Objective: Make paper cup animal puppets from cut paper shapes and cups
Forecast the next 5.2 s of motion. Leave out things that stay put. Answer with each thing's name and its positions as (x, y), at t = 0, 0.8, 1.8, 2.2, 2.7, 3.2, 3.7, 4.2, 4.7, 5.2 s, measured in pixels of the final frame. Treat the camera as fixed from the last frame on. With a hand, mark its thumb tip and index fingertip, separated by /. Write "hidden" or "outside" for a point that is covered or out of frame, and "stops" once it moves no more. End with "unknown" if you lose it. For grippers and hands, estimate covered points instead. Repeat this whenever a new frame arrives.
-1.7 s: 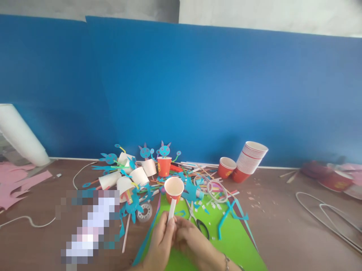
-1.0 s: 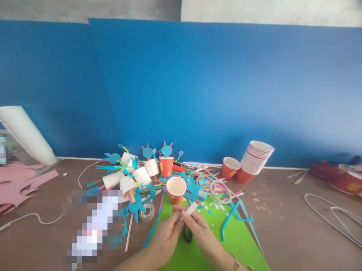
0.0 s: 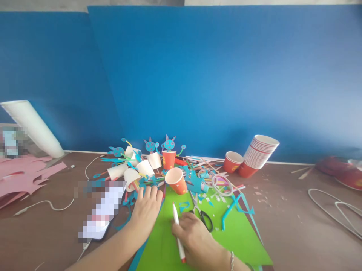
white marker with red end: (179, 233) (189, 220) (189, 231) (189, 231) (187, 223) (194, 218) (192, 224) (199, 223) (198, 222) (202, 219)
clear tape roll: hidden (173, 240) (173, 246) (169, 236) (174, 231) (179, 227) (175, 229) (173, 227) stops
left hand: (153, 199)/(158, 198) (164, 252)/(178, 240) (165, 266)/(177, 227) (163, 252)/(172, 225) (172, 247)/(180, 222) (170, 238)/(172, 229) (175, 242)/(176, 237) (172, 244)/(173, 233) (170, 238)/(178, 229) (170, 240)/(176, 229)
right hand: (187, 246)/(175, 236) (193, 226)/(184, 222) (189, 234)/(178, 227) (190, 234)/(178, 226) (178, 247)/(177, 216) (186, 242)/(188, 207) (184, 244)/(181, 216) (191, 234)/(187, 215) (188, 228)/(187, 214) (194, 224)/(191, 214)

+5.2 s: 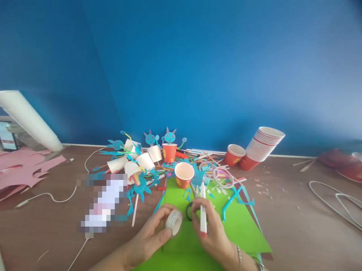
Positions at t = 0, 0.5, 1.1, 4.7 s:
white marker with red end: (203, 211) (193, 225) (208, 211) (147, 223)
left hand: (172, 231)/(178, 220) (177, 222)/(173, 208) (174, 240)/(176, 211) unknown
right hand: (195, 215)/(192, 206) (184, 233)/(181, 225) (195, 213)/(196, 207) (145, 231)/(153, 230)

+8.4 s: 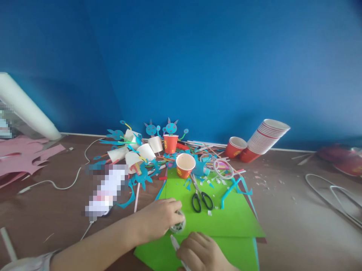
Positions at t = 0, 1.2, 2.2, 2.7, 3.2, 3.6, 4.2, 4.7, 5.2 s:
white marker with red end: (179, 251) (179, 249) (205, 224) (208, 198) (214, 194) (212, 196) (214, 202) (213, 204) (211, 198)
clear tape roll: (178, 222) (178, 222) (177, 222) (176, 217) (192, 216) (191, 215) (195, 225) (184, 201) (173, 197)
left hand: (174, 219)/(178, 225) (174, 221)/(177, 226) (171, 220)/(180, 225) (175, 232)/(181, 211) (191, 233)/(198, 206) (186, 229)/(194, 201) (189, 241)/(199, 212) (181, 209)/(185, 187) (169, 206)/(174, 183)
right hand: (178, 263)/(180, 261) (183, 252)/(182, 259) (199, 222)/(199, 229) (211, 189)/(207, 196) (216, 187)/(212, 192) (217, 188)/(209, 193) (213, 194)/(211, 202) (211, 194)/(211, 204) (205, 188)/(200, 198)

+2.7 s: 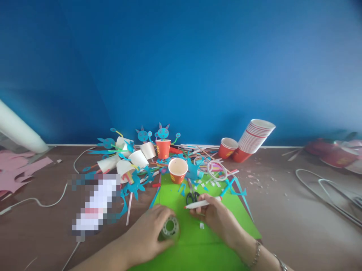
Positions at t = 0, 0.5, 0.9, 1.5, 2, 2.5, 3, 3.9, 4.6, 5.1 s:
white marker with red end: (201, 203) (207, 198) (206, 200) (208, 207) (207, 208) (204, 202) (184, 196) (179, 202) (180, 206) (179, 207)
clear tape roll: (170, 227) (187, 223) (187, 223) (190, 233) (178, 208) (168, 204) stops
left hand: (170, 243)/(175, 219) (187, 242)/(193, 212) (182, 238)/(189, 206) (185, 251)/(194, 218) (176, 217)/(179, 192) (164, 214)/(168, 189) (164, 216)/(168, 187) (169, 213)/(168, 187) (169, 212)/(168, 187) (167, 213)/(167, 187)
right hand: (205, 193)/(200, 201) (209, 191)/(206, 196) (210, 191)/(203, 198) (206, 199)/(205, 206) (204, 199)/(205, 209) (198, 193)/(194, 203) (173, 194)/(178, 199) (175, 202)/(175, 206) (175, 205)/(175, 210) (175, 206)/(174, 210)

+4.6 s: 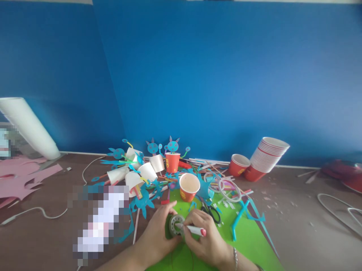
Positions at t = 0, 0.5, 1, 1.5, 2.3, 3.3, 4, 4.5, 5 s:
white marker with red end: (192, 229) (191, 230) (190, 231) (190, 221) (171, 214) (189, 222) (191, 204) (195, 199) (194, 200)
clear tape roll: (176, 225) (176, 225) (176, 225) (176, 225) (171, 225) (177, 225) (177, 225) (173, 212) (175, 213)
left hand: (180, 236)/(178, 205) (176, 237)/(177, 204) (177, 236)/(178, 205) (176, 237)/(177, 204) (179, 236)/(180, 207) (175, 237)/(174, 200) (175, 235)/(173, 199) (172, 221)/(170, 195) (172, 222)/(172, 196)
right hand: (187, 228)/(186, 233) (186, 228)/(186, 233) (185, 229)/(185, 234) (184, 220)/(187, 226) (174, 219)/(173, 218) (185, 225)/(181, 228) (192, 200)/(188, 203) (194, 197)/(189, 198) (192, 198)/(188, 199)

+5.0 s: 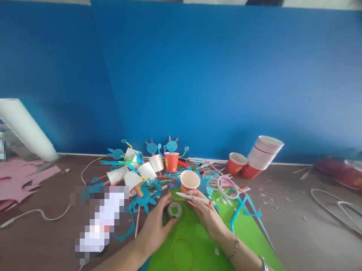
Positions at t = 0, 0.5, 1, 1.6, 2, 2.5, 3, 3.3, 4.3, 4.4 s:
white marker with red end: (193, 198) (190, 207) (189, 211) (187, 212) (187, 211) (181, 196) (177, 208) (173, 217) (199, 206) (200, 206)
right hand: (192, 196)/(187, 197) (184, 205)/(185, 210) (183, 211)/(183, 215) (182, 212)/(181, 215) (182, 209)/(183, 215) (180, 200)/(182, 206) unknown

